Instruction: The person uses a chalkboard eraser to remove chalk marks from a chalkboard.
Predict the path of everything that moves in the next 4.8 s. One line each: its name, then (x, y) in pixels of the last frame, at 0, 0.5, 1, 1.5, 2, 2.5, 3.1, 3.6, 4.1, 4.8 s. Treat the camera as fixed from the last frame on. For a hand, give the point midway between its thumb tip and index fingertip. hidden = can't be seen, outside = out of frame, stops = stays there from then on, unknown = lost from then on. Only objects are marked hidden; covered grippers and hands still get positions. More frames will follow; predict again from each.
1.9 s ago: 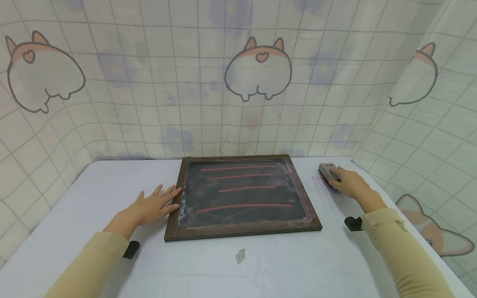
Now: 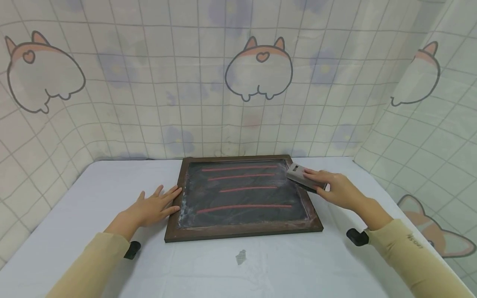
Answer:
gray chalkboard eraser: (304, 178) (286, 197) (282, 203) (285, 203) (288, 202) (273, 201) (247, 201) (219, 203) (215, 204) (282, 200)
right hand: (306, 179) (290, 197) (286, 202) (290, 201) (291, 200) (278, 200) (252, 200) (226, 202) (223, 203) (284, 199)

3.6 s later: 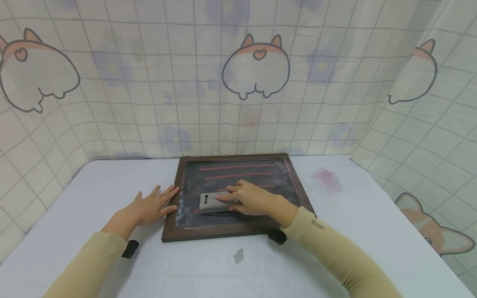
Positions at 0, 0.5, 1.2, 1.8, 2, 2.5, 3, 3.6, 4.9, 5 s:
gray chalkboard eraser: (217, 202) (213, 203) (280, 199) (200, 205) (192, 205) (196, 208) (236, 192) (255, 192) (277, 179) (272, 180)
right hand: (223, 201) (221, 202) (282, 197) (206, 205) (199, 206) (206, 206) (239, 196) (259, 194) (278, 179) (272, 182)

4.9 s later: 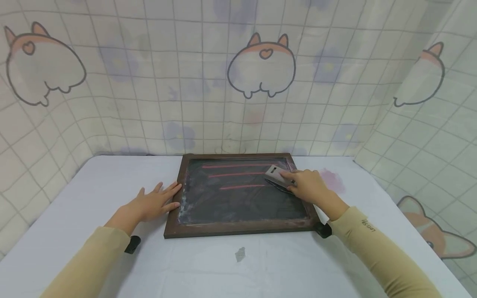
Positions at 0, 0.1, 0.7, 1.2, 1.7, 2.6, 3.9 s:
gray chalkboard eraser: (280, 179) (275, 179) (224, 190) (214, 197) (261, 176) (217, 203) (255, 201)
right hand: (281, 179) (275, 181) (228, 190) (220, 196) (262, 177) (223, 204) (259, 201)

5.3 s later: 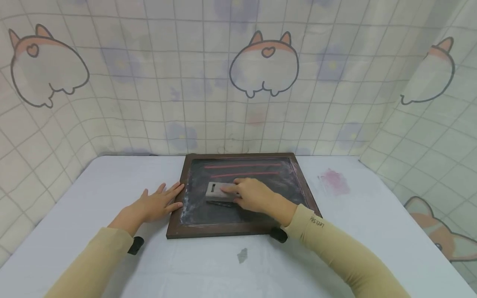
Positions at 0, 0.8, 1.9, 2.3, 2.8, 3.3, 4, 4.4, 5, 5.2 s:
gray chalkboard eraser: (222, 193) (256, 178) (278, 175) (256, 187) (267, 182) (260, 185) (260, 177) (275, 168) (219, 174) (207, 179)
right hand: (229, 192) (258, 180) (280, 176) (259, 190) (270, 183) (263, 186) (263, 178) (275, 169) (223, 176) (213, 179)

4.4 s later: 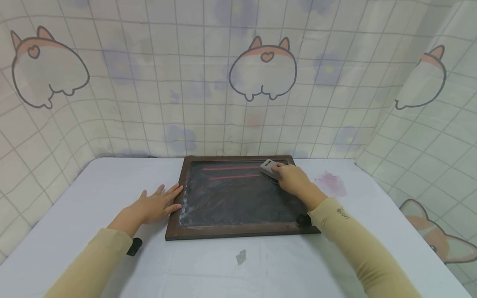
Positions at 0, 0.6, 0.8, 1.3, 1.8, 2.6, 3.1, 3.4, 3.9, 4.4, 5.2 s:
gray chalkboard eraser: (273, 171) (218, 176) (206, 180) (263, 171) (267, 171) (214, 179) (278, 171) (274, 170) (209, 185) (202, 192) (252, 171)
right hand: (274, 172) (222, 178) (212, 181) (266, 171) (270, 172) (220, 180) (280, 172) (274, 172) (213, 188) (208, 197) (250, 176)

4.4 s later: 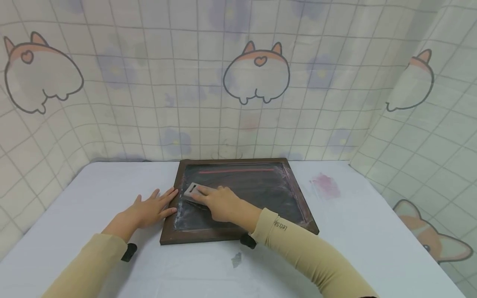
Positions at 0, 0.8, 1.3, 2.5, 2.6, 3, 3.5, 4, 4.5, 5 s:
gray chalkboard eraser: (198, 195) (247, 173) (208, 204) (239, 166) (230, 166) (190, 174) (232, 166) (275, 166) (222, 172) (213, 169)
right hand: (204, 199) (246, 178) (214, 205) (239, 172) (229, 172) (193, 179) (234, 169) (275, 169) (221, 176) (215, 173)

